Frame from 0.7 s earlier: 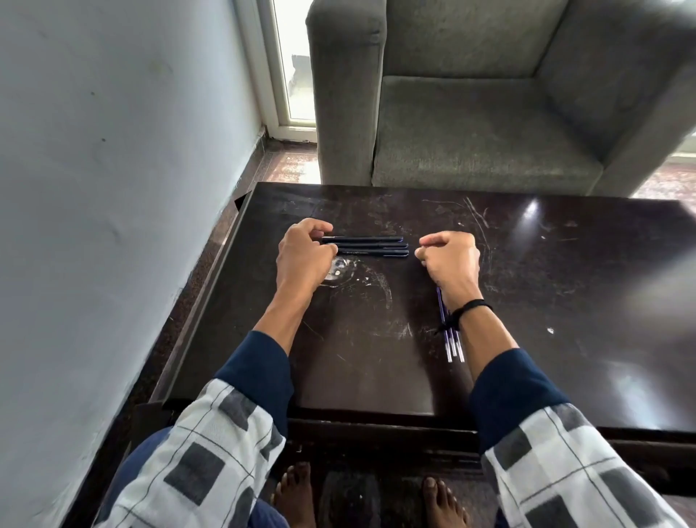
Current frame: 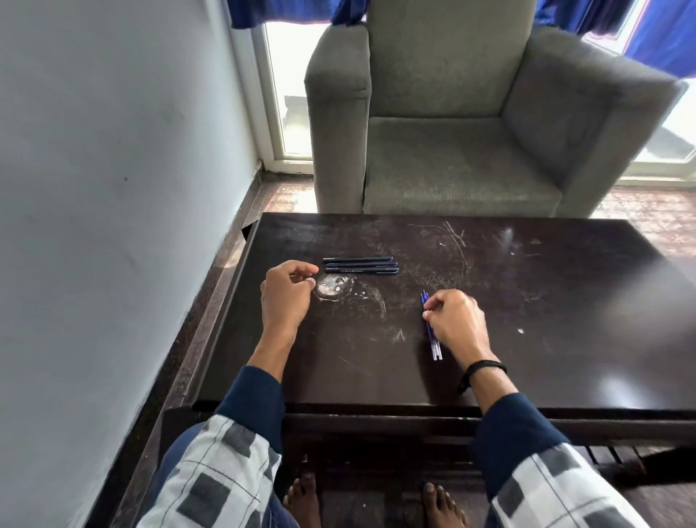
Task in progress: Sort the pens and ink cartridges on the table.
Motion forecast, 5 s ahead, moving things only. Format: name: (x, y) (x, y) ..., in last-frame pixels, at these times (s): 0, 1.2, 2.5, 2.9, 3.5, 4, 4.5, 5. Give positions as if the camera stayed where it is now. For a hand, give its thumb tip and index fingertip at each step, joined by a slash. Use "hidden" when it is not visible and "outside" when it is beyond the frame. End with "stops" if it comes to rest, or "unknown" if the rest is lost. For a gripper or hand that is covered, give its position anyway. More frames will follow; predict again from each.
bunch of dark pens: (361, 266) (361, 266) (412, 319) stops
bunch of blue ink cartridges: (432, 326) (308, 326) (308, 326) (308, 326) (309, 326) (308, 320) stops
left hand: (312, 282)/(319, 268) (288, 274)/(289, 264) (306, 291)/(304, 289) (316, 320)/(306, 319) (317, 327)/(309, 320) (317, 320)/(311, 314) stops
right hand: (431, 315)/(425, 311) (334, 295)/(334, 297) (434, 317)/(399, 322) (437, 301)/(423, 297) (405, 317)/(417, 303) (403, 324)/(415, 305) (405, 350)/(413, 303) (407, 364)/(398, 317)

